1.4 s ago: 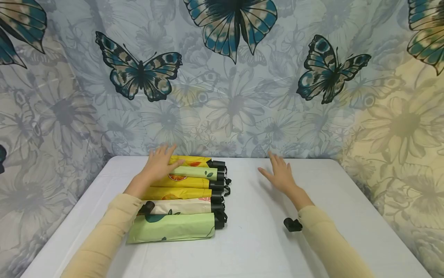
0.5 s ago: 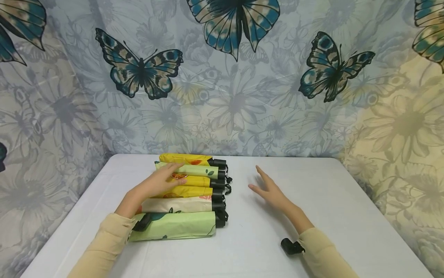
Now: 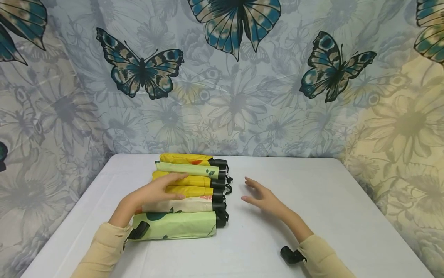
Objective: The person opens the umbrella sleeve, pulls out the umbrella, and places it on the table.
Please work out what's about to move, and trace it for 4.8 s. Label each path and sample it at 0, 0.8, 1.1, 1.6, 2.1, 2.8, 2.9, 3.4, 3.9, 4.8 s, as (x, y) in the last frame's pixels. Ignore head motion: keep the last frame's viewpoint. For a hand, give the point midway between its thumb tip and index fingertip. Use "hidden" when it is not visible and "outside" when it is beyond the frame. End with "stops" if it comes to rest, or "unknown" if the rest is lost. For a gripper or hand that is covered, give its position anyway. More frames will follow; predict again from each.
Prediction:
left hand: (192, 186) (184, 200) (181, 206) (181, 213) (181, 218) (180, 221) stops
right hand: (250, 188) (239, 200) (235, 203) (233, 208) (230, 212) (224, 221) (224, 221) stops

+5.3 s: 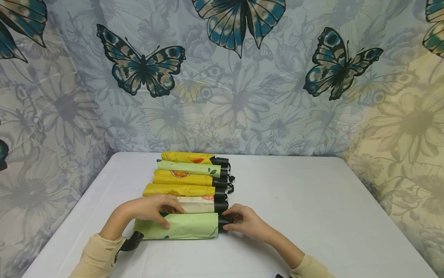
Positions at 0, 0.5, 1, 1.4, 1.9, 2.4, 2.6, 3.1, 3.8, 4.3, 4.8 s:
black folded umbrella with yellow tip: (223, 223) (225, 223) (229, 223) (232, 221) (235, 221) (239, 220) (240, 220) stops
right hand: (228, 223) (232, 222) (239, 220) (243, 218) (249, 217) (259, 215) (262, 216) (267, 214) stops

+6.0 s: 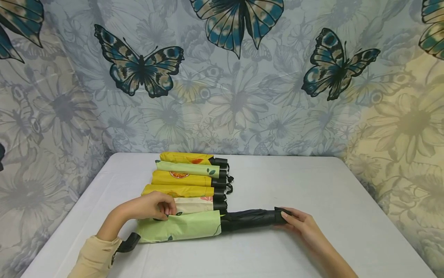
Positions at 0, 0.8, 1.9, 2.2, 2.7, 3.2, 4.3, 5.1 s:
black folded umbrella with yellow tip: (250, 219) (262, 215) (279, 209) (282, 208) (283, 209) stops
right hand: (287, 212) (304, 206) (327, 203) (330, 203) (331, 202) (327, 206) stops

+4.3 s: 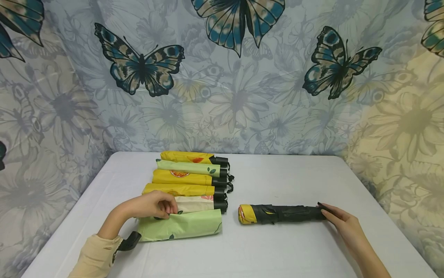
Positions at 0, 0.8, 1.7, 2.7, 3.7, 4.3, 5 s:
left hand: (178, 218) (180, 213) (174, 202) stops
right hand: (327, 207) (326, 206) (324, 196) (285, 181) (255, 185) (239, 189) (227, 197)

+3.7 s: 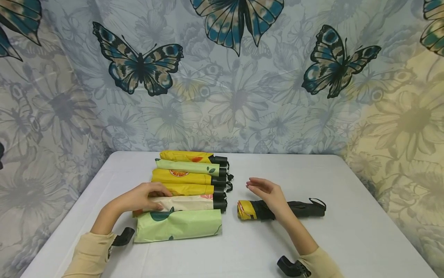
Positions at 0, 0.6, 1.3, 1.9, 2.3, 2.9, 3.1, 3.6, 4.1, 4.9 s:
right hand: (255, 184) (238, 188) (226, 196) (224, 198) (223, 202) (223, 205) (224, 207) (224, 208) (223, 206) (224, 199)

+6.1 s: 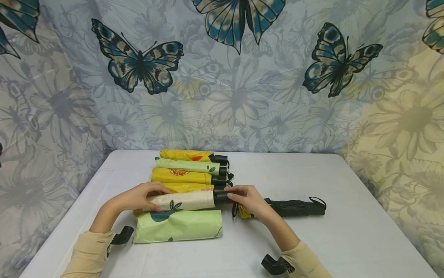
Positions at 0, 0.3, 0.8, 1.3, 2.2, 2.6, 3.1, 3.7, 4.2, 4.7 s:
black folded umbrella with striped pattern: (222, 198) (224, 197) (227, 197) (229, 197) (232, 197) (232, 197) (235, 196) (237, 196) (240, 195) (245, 192)
right hand: (232, 193) (235, 191) (240, 191) (241, 191) (245, 190) (246, 190) (248, 190) (251, 189) (258, 186) (270, 183)

